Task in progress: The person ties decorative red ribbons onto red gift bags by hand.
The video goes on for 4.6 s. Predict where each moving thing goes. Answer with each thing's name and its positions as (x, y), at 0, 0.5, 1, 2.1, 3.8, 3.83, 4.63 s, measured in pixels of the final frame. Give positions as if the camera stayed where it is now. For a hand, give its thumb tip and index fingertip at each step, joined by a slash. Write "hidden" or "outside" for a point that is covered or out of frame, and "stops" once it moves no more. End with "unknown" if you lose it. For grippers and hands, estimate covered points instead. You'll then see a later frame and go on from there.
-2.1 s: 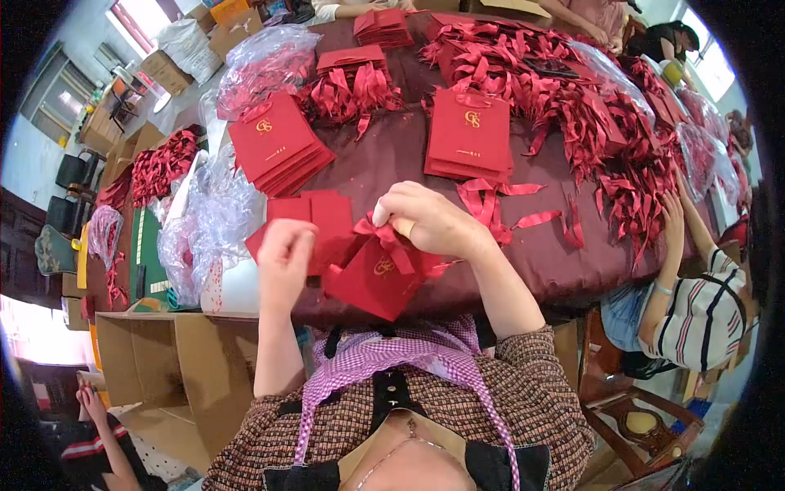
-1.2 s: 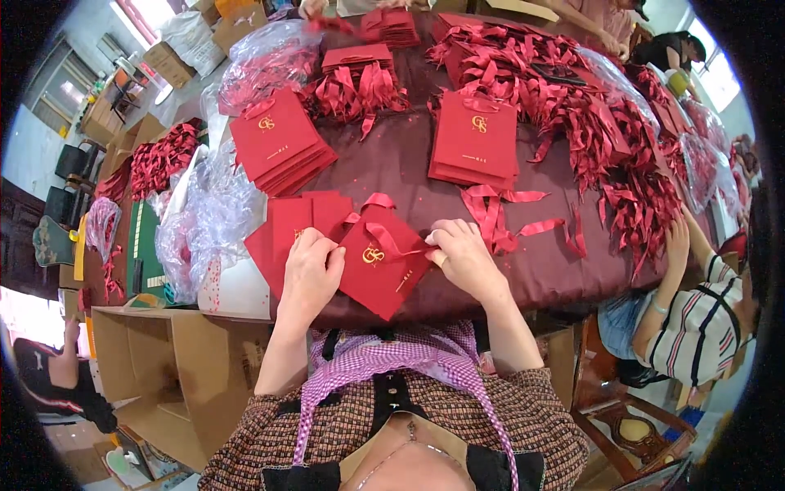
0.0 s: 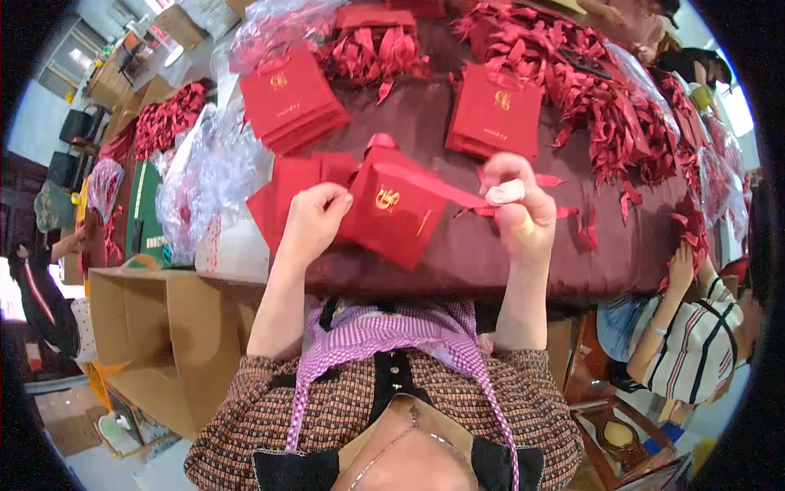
red gift bag with gold logo: (395, 209) (389, 192) (391, 190) (389, 181) (420, 286) (418, 287) (419, 247)
red satin ribbon: (435, 187) (378, 170) (394, 174) (383, 166) (420, 267) (419, 269) (407, 203)
left hand: (347, 199)/(345, 197) (348, 198)/(349, 192) (355, 213)/(360, 192) (354, 218)/(358, 202) (380, 249)/(385, 244) (379, 248)/(384, 243) (377, 208)/(386, 185)
right hand: (510, 216)/(493, 197) (394, 226)/(396, 196) (384, 221)/(384, 213) (375, 213)/(382, 214) (400, 241)/(403, 235) (401, 242)/(405, 237) (415, 197)/(418, 181)

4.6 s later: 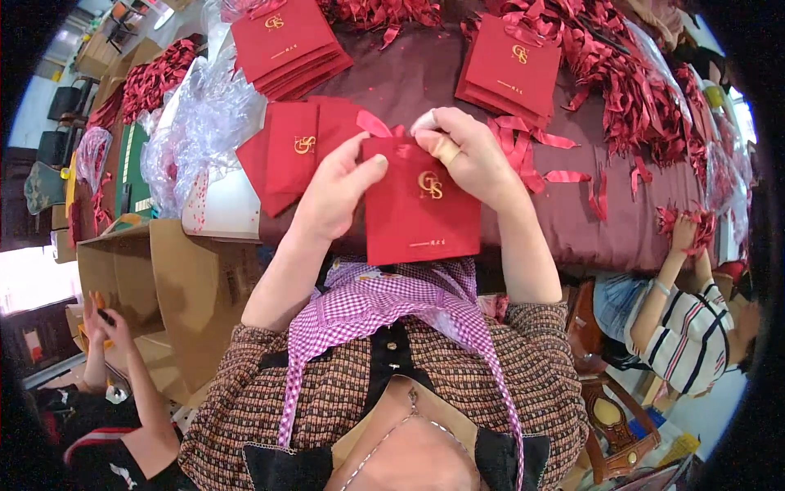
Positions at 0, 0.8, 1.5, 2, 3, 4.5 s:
red gift bag with gold logo: (423, 200) (499, 42) (516, 54) stops
red gift bag with gold logo: (310, 142) (310, 142) (310, 142) (330, 137) (306, 144) (367, 172)
red satin ribbon: (411, 152) (478, 81) (530, 31) stops
red satin ribbon: hidden hidden hidden hidden (420, 150) (366, 141)
small bunch of red ribbons: (518, 147) (518, 147) (518, 147) (487, 150) (466, 160) (462, 129)
left hand: (378, 156)/(388, 132) (345, 149)/(360, 137) (257, 147)/(251, 137) (263, 144)/(252, 133) (295, 142)/(274, 132) (347, 162)/(342, 136)
right hand: (421, 145)/(425, 128) (541, 100)/(512, 53) (542, 86)/(554, 64) (484, 185)/(487, 166) (428, 182)/(418, 165) (372, 148)/(377, 144)

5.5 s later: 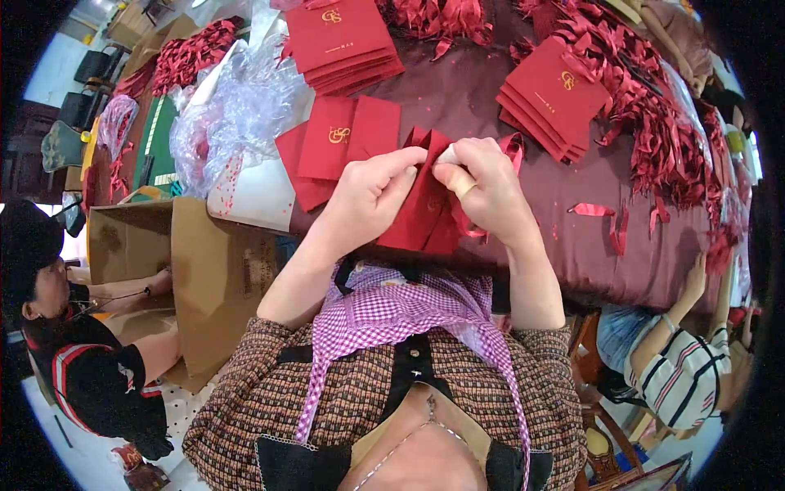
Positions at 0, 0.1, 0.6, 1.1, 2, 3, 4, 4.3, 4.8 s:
red gift bag with gold logo: (424, 203) (424, 203) (432, 213) (429, 207) (420, 181) (432, 164) (443, 148) (446, 155) (431, 243)
red satin ribbon: (464, 218) (464, 220) (468, 219) (409, 149) (445, 148) (444, 134) (440, 125) (450, 131) (413, 208)
left hand: (411, 178)/(420, 155) (410, 173)/(420, 153) (418, 171)/(422, 164) (345, 129)/(347, 118) (375, 161)/(371, 159) (382, 166)/(387, 155) (400, 175)/(408, 164) (400, 180)/(409, 168) (393, 205)/(401, 201)
right hand: (441, 168)/(449, 170) (440, 174)/(448, 173) (447, 160)/(438, 150) (463, 154)/(455, 150) (494, 211)/(488, 201) (414, 185)/(419, 178) (421, 174)/(424, 170) (422, 187)/(430, 181) (422, 202)/(427, 192)

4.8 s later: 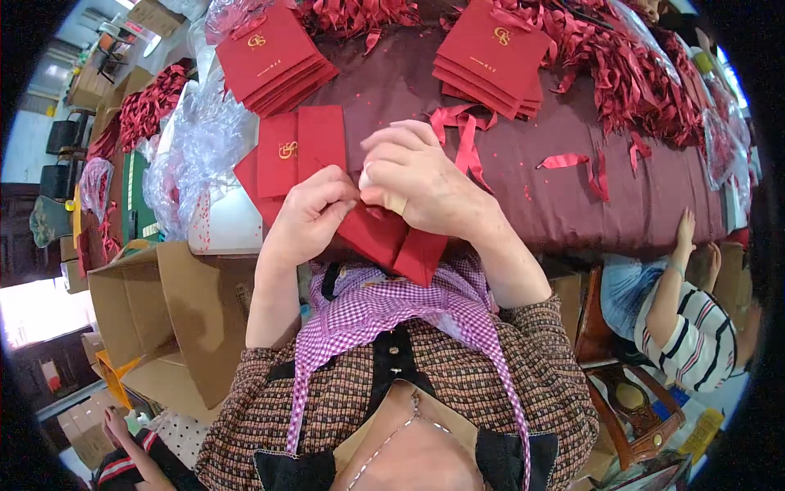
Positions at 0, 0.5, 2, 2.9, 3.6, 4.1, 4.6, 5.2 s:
red gift bag with gold logo: (395, 233) (369, 252) (362, 174) (363, 192) (366, 197) (369, 200) (370, 204) (379, 205)
red satin ribbon: (364, 204) (320, 192) hidden (313, 151) (315, 152) (317, 151) (320, 151) (326, 146)
red satin ribbon: hidden hidden (453, 183) (427, 140) (438, 165) (441, 166) (443, 167) (372, 160)
left hand: (347, 205)/(353, 199) (282, 151)/(297, 155) (313, 168)/(305, 142) (329, 183)/(326, 156) (334, 187)/(336, 157) (337, 185)/(340, 156) (339, 185)/(344, 157) (342, 170)/(346, 158)
right hand: (370, 195)/(372, 185) (368, 228)/(379, 224) (443, 140)/(431, 129) (374, 159)/(373, 148) (359, 160)/(362, 157) (358, 158)/(363, 151) (367, 162)/(369, 157) (370, 154)/(367, 141)

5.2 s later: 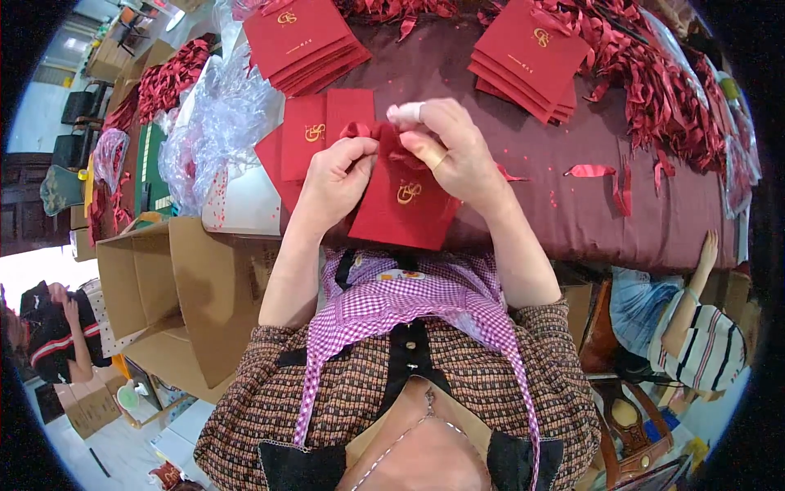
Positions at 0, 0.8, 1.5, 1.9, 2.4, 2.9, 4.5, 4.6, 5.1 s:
red gift bag with gold logo: (406, 196) (411, 206) (393, 177) (368, 168) (383, 173) (406, 167) (420, 140) (425, 137) (428, 145)
red satin ribbon: (356, 130) (369, 137) (335, 129) (307, 130) (324, 133) (362, 122) (363, 130) (367, 128) (372, 123)
red satin ribbon: (402, 150) (368, 153) (411, 128) (397, 117) (401, 111) (430, 134) (421, 115) (428, 113) (427, 119)
small bunch of red ribbons: (503, 173) (503, 173) (503, 173) (512, 153) (572, 161) stops
left hand: (370, 157)/(376, 145) (340, 139)/(344, 136) (349, 161)/(345, 159) (318, 153)/(317, 153) (335, 160)/(333, 160) (358, 152)/(357, 155) (383, 180)/(388, 157) (384, 176)/(390, 157) (378, 176)/(382, 154)
right hand: (402, 143)/(400, 130) (415, 144)/(404, 144) (442, 122)/(434, 90) (540, 164)/(534, 158) (445, 126)/(446, 110) (501, 162)/(492, 153) (403, 175)/(407, 170) stops

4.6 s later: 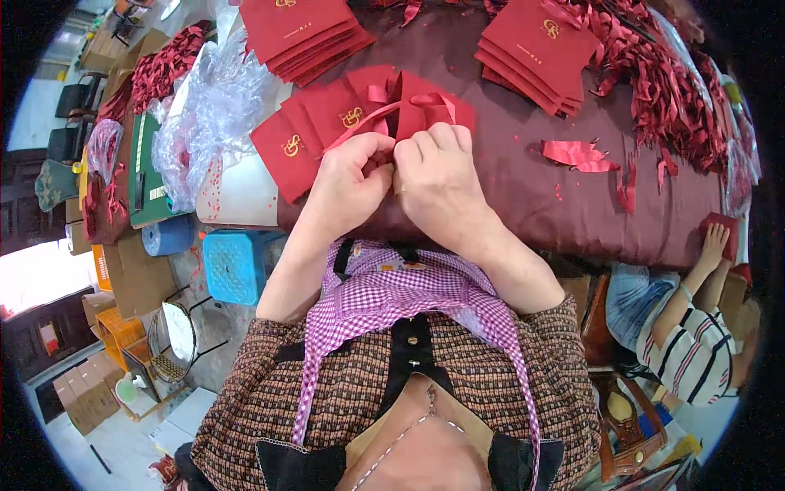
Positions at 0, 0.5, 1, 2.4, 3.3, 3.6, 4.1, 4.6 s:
red gift bag with gold logo: (428, 126) (432, 134) (428, 165) (440, 191) (450, 121) outside (534, 45) (536, 35)
red satin ribbon: (368, 117) (373, 111) (378, 118) (406, 120) hidden hidden hidden hidden
red satin ribbon: (432, 102) (433, 108) (423, 121) (437, 145) (452, 65) outside (543, 13) (548, 3)
left hand: (385, 166)/(391, 146) (378, 166)/(383, 143) (366, 177)/(378, 171) (358, 137)/(376, 122) (347, 115)/(386, 115) (336, 131)/(359, 125) (294, 134)/(299, 122) (398, 46)/(400, 33)
right hand: (405, 168)/(407, 159) (404, 165)/(410, 161) (399, 195)/(402, 174) (443, 146)/(448, 145) (506, 162)/(468, 117) (593, 28)/outside (511, 74)/(525, 33) (566, 70)/(576, 50)

